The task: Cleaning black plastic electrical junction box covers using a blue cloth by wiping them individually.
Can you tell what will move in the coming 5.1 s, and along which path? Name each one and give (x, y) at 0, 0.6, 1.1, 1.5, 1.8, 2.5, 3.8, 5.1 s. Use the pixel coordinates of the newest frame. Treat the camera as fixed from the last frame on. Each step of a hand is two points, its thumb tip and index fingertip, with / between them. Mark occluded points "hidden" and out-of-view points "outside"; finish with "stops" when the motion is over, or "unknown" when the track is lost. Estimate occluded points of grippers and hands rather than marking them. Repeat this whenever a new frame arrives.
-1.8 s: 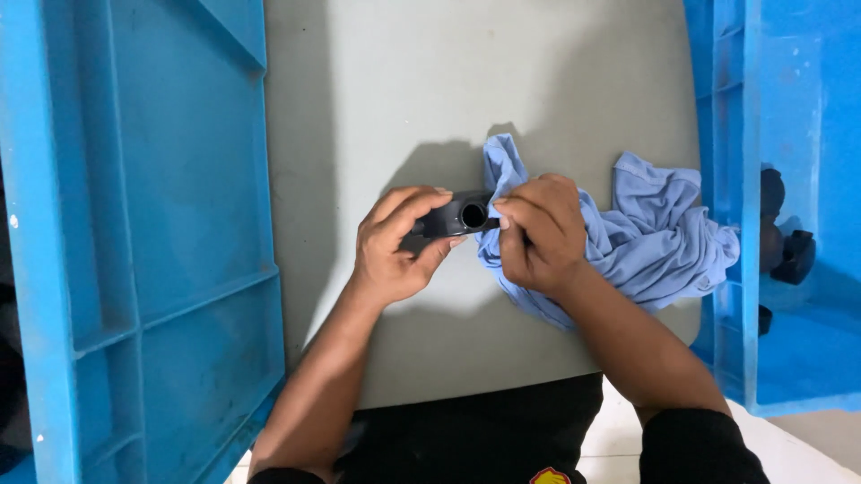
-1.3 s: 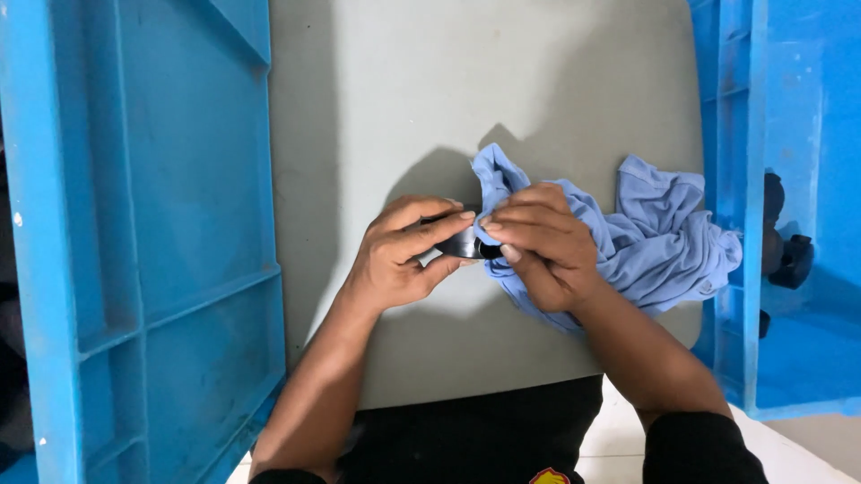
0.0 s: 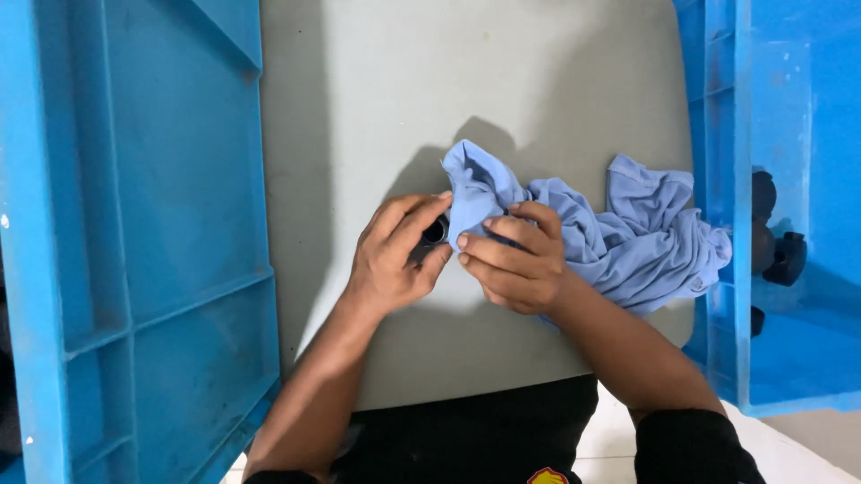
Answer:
round black plastic junction box: (437, 229) (436, 234) (458, 212) (447, 221) (453, 214) (449, 216) (447, 204) (452, 229)
left hand: (447, 235)/(448, 202) (452, 235)/(430, 242) (460, 234)/(423, 241) (460, 237)/(442, 203) (450, 231)/(440, 192) (453, 232)/(445, 192) (450, 227)/(430, 190) (454, 240)/(453, 207)
right hand: (472, 251)/(462, 263) (469, 250)/(448, 250) (482, 224)/(496, 169) (474, 231)/(467, 202) (477, 229)/(479, 206) (478, 226)/(471, 193) (494, 213)/(489, 209) (474, 244)/(465, 199)

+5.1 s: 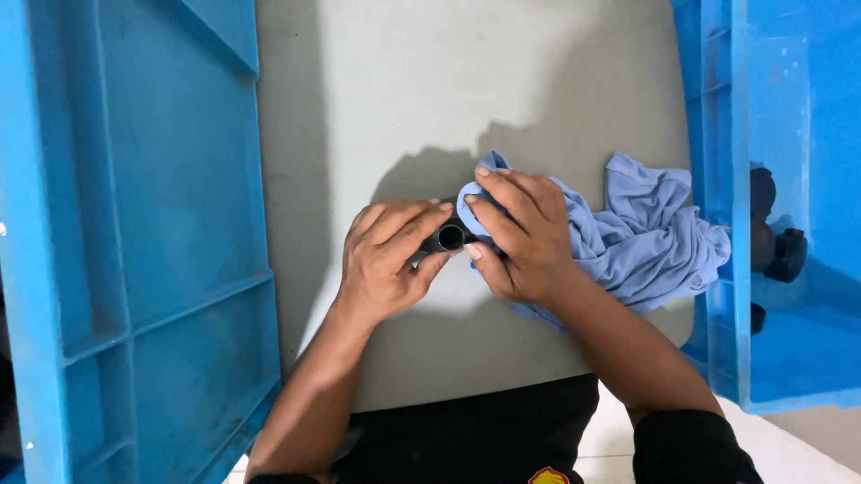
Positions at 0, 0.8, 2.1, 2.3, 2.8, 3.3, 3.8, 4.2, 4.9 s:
round black plastic junction box: (451, 231) (447, 211) (451, 204) (454, 207) (443, 201) (443, 213) (447, 215) (454, 221) (449, 216)
left hand: (453, 242)/(452, 209) (442, 226)/(437, 195) (449, 234)/(448, 207) (450, 235)/(454, 211) (452, 236)/(458, 211) (453, 230)/(432, 196) (456, 234)/(433, 203) (459, 241)/(453, 206) (453, 234)/(440, 198)
right hand: (473, 246)/(464, 201) (484, 226)/(473, 222) (473, 239)/(466, 233) (487, 222)/(483, 215) (482, 223)/(482, 216) (479, 225)/(480, 227) (476, 236)/(473, 230) (496, 213)/(491, 207) (499, 219)/(477, 198)

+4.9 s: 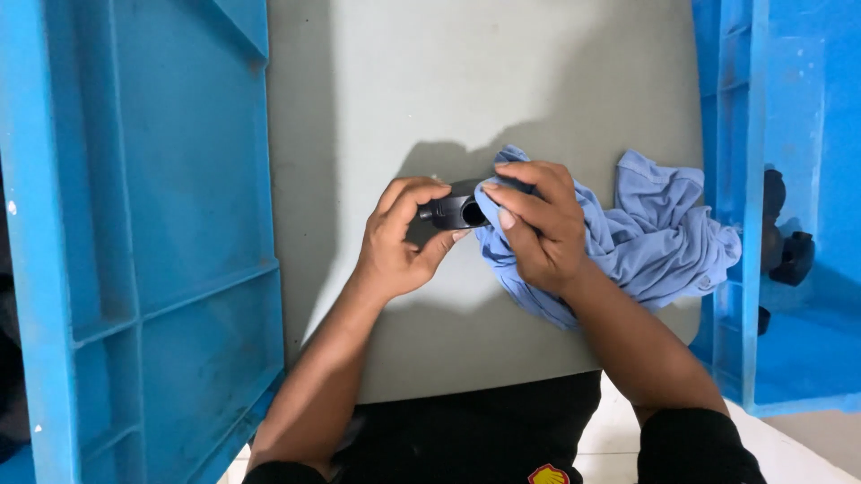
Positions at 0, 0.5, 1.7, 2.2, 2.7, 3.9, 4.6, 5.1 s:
left hand: (460, 227)/(448, 190) (457, 229)/(445, 188) (452, 220)/(458, 199) (439, 220)/(435, 183) (461, 225)/(444, 192) (463, 225)/(446, 189) (474, 246)/(471, 215) (470, 239)/(440, 214)
right hand: (507, 212)/(486, 191) (473, 237)/(467, 228) (487, 216)/(482, 185) (509, 198)/(502, 198) (498, 206)/(502, 199) (514, 206)/(509, 200) (495, 240)/(487, 234) (491, 225)/(501, 220)

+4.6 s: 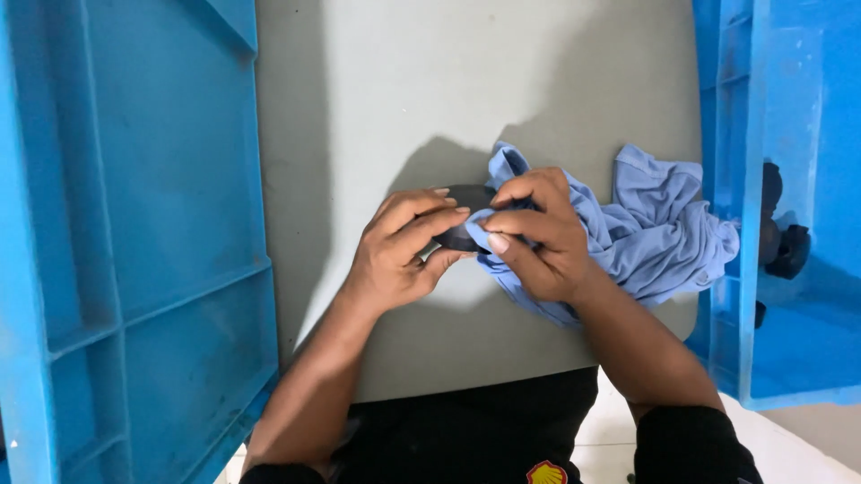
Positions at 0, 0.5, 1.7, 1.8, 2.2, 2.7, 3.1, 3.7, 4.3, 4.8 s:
round black plastic junction box: (463, 218) (457, 213) (455, 202) (442, 203) (456, 198) (441, 215) (440, 211) (447, 198) (438, 191) (450, 196)
left hand: (470, 244)/(467, 213) (466, 237)/(435, 212) (461, 228)/(446, 198) (454, 226)/(444, 198) (451, 221)/(432, 189) (450, 226)/(441, 191) (456, 227)/(436, 194) (441, 219)/(438, 191) (432, 218)/(410, 178) (451, 219)/(430, 192)
right hand: (492, 239)/(483, 232) (488, 223)/(497, 218) (487, 211)/(479, 179) (463, 244)/(448, 221) (492, 209)/(494, 168) (464, 242)/(460, 202) (471, 233)/(462, 202) (492, 224)/(475, 212) (514, 205)/(507, 199) (489, 211)/(484, 190)

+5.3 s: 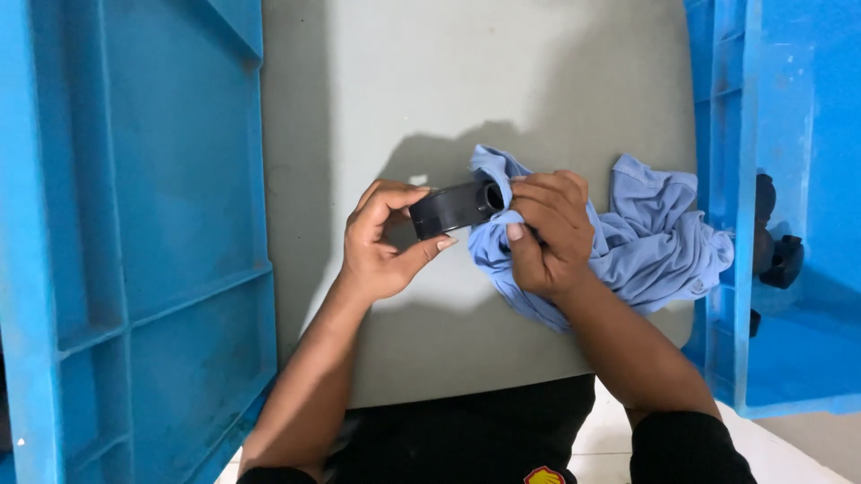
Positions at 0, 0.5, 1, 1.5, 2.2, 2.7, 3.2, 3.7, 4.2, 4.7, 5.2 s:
left hand: (450, 236)/(425, 194) (444, 233)/(443, 198) (442, 232)/(446, 197) (450, 232)/(453, 196) (452, 237)/(455, 201) (450, 233)/(450, 198) (447, 232)/(450, 194) (448, 232)/(450, 199) (449, 232)/(448, 199) (444, 227)/(449, 211) (436, 211)/(440, 194)
right hand: (507, 223)/(503, 213) (510, 215)/(502, 212) (502, 212)/(501, 212) (495, 232)/(501, 231) (503, 218)/(509, 222) (492, 239)/(501, 238) (506, 211)/(502, 209) (512, 199)/(505, 206) (501, 211)/(498, 207) (528, 173)/(515, 185) (508, 218)/(498, 200)

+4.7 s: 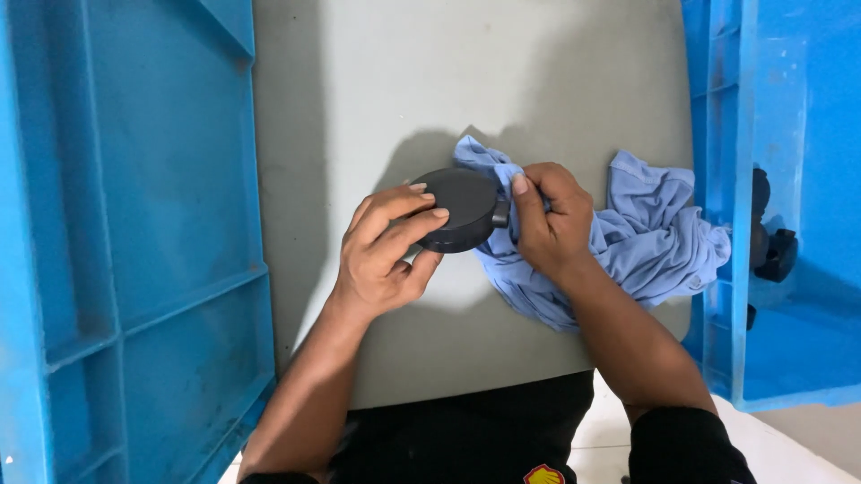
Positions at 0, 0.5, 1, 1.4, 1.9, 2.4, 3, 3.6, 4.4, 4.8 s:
round black plastic junction box: (455, 208) (451, 200) (444, 199) (446, 203) (448, 204) (439, 191) (450, 200) (449, 204) (449, 204) (437, 193)
left hand: (442, 230)/(448, 214) (434, 214)/(438, 197) (454, 229)/(451, 198) (455, 233)/(446, 203) (450, 235)/(436, 194) (434, 220)/(428, 190) (433, 239)/(459, 228) (448, 258)/(444, 206) (454, 254)/(446, 188) (456, 249)/(423, 175)
right hand: (526, 174)/(512, 186) (507, 220)/(496, 202) (474, 241)/(463, 213) (468, 264)/(456, 222) (471, 246)/(453, 228) (497, 231)/(501, 234) (530, 172)/(521, 171) (485, 205)/(477, 191) (497, 199)/(496, 197) (507, 192)/(504, 188)

